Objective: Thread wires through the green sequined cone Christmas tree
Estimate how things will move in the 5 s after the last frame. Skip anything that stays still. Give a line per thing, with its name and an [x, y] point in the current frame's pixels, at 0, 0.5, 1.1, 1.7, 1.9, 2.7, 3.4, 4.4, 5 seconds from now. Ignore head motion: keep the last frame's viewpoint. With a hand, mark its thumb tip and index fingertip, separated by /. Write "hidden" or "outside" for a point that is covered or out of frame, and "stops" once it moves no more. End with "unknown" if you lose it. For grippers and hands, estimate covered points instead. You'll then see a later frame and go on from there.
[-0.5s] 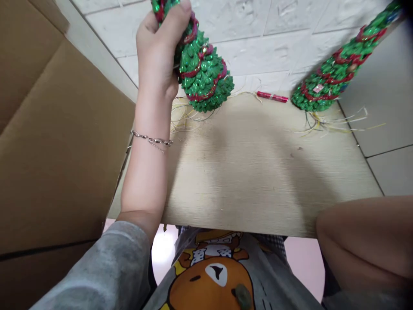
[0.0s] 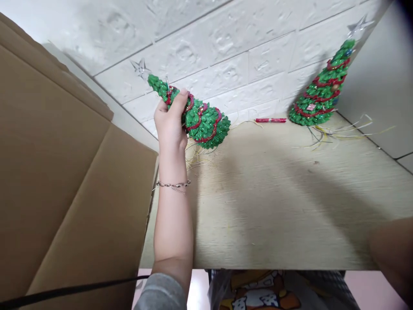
green cone Christmas tree with red garland: [195, 116] [190, 119] [202, 111] [184, 102] [147, 90] [77, 82] [105, 80] [160, 99] [197, 113]
thin pale yellow wire: hidden hidden hidden hidden hidden [204, 161] [265, 138] [224, 144] [247, 131]
left hand: [188, 86]/[182, 102] [174, 84]/[174, 94] [190, 88]/[193, 81] [166, 76]/[162, 58] [138, 72]/[107, 41] [80, 66]/outside [94, 57]/[59, 38] [136, 68]/[145, 76] [183, 87]/[190, 93]

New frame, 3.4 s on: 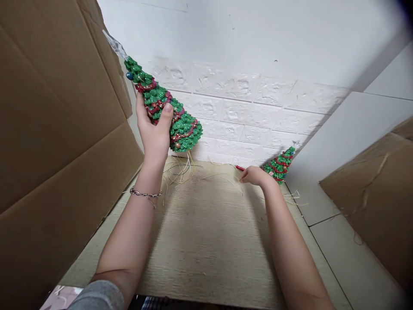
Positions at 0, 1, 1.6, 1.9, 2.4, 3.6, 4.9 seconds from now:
green cone Christmas tree with red garland: [166, 110] [189, 131] [206, 147] [212, 155] [217, 165] [206, 154] [209, 153]
thin pale yellow wire: [241, 183] [210, 176] [231, 173] [238, 184] [239, 161] [234, 153] [226, 160]
left hand: [174, 103]/[155, 82] [188, 114]/[185, 114] [204, 130]/[206, 135] [212, 135]/[213, 142] [220, 144]/[226, 150] [211, 142]/[213, 135] [214, 142]/[216, 132]
right hand: [243, 181]/[240, 182] [217, 176]/[214, 173] [227, 161]/[225, 162] [230, 150]/[228, 151] [238, 142]/[222, 145] [239, 149]/[235, 154] [229, 160]/[226, 165]

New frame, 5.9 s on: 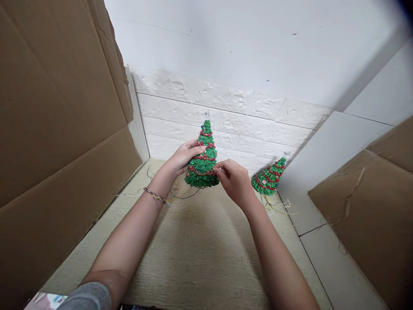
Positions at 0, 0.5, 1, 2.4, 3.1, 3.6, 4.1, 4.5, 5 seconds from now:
thin pale yellow wire: [216, 170] [217, 167] [219, 166] [223, 166] [223, 167] [224, 167] [221, 165] [225, 170] [228, 165]
right hand: [216, 169]/[214, 173] [217, 167]/[215, 172] [218, 166]/[216, 170] [221, 168]/[220, 168] [222, 166]/[218, 161] [228, 169]/[227, 169] [222, 166]/[219, 167] [228, 164]/[227, 170] [234, 164]/[233, 166]

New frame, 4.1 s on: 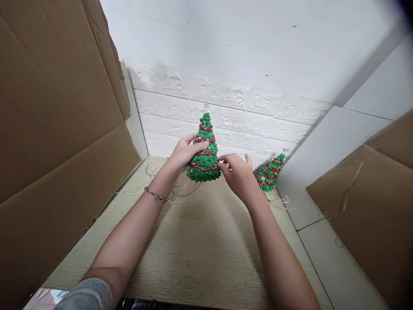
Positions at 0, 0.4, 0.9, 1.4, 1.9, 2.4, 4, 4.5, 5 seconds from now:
green cone Christmas tree with red garland: [205, 152] [205, 152] [206, 153] [207, 154] [206, 153] [207, 154] [198, 147] stops
thin pale yellow wire: [219, 162] [224, 167] [226, 161] [222, 160] [220, 160] [218, 163] hidden [196, 188] [200, 198]
left hand: [210, 144]/[208, 138] [211, 143]/[209, 137] [211, 144]/[210, 137] [214, 146]/[212, 137] [212, 144]/[210, 137] [213, 145]/[211, 137] [200, 134]/[198, 137] [198, 135]/[195, 138] [195, 134]/[192, 138]
right hand: [221, 163]/[218, 164] [227, 161]/[225, 167] [232, 161]/[232, 163] [223, 163]/[221, 164] [222, 161]/[219, 162] [221, 164]/[219, 166] unknown

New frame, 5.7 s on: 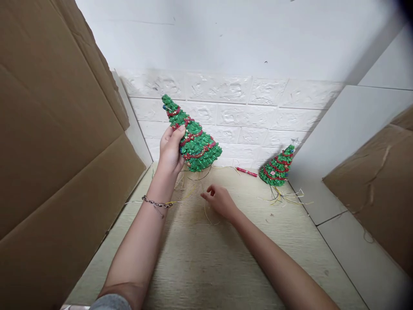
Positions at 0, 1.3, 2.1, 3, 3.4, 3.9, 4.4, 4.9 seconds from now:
green cone Christmas tree with red garland: [193, 139] [195, 140] [208, 147] [223, 174] [220, 171] [202, 155] [204, 158] [213, 162]
thin pale yellow wire: [206, 212] [247, 180] [223, 182] hidden hidden [232, 169] [247, 168] [233, 156]
left hand: [187, 125]/[186, 125] [183, 124]/[190, 127] [192, 124]/[203, 129] [225, 153]/[230, 158] [218, 151]/[225, 155] [197, 138]/[206, 138] [199, 140]/[205, 142] [214, 146]/[213, 152]
right hand: [202, 193]/[205, 193] [236, 169]/[237, 174] [220, 174]/[224, 178] unknown

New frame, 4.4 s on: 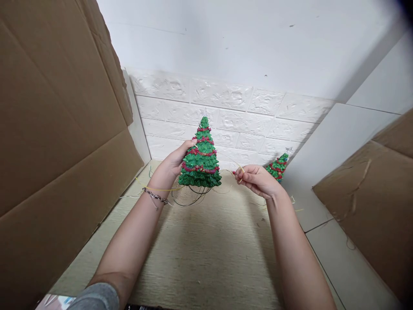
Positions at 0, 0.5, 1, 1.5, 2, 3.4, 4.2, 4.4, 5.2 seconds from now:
green cone Christmas tree with red garland: [202, 158] [210, 162] [211, 164] [212, 164] [210, 162] [212, 161] stops
thin pale yellow wire: [241, 171] [229, 158] [231, 155] [231, 158] [231, 156] [228, 156] [250, 172] [253, 172] [254, 181]
left hand: [199, 140]/[204, 143] [212, 147]/[210, 152] [215, 150]/[211, 155] [216, 149]/[214, 154] [214, 147]/[211, 151] [218, 150]/[218, 148] unknown
right hand: [242, 176]/[239, 178] [220, 163]/[224, 173] [220, 164]/[224, 173] [222, 164]/[224, 174] [220, 166]/[222, 174] [221, 164]/[220, 164] [233, 161]/[225, 150] [235, 162]/[226, 151] [231, 162]/[228, 162]

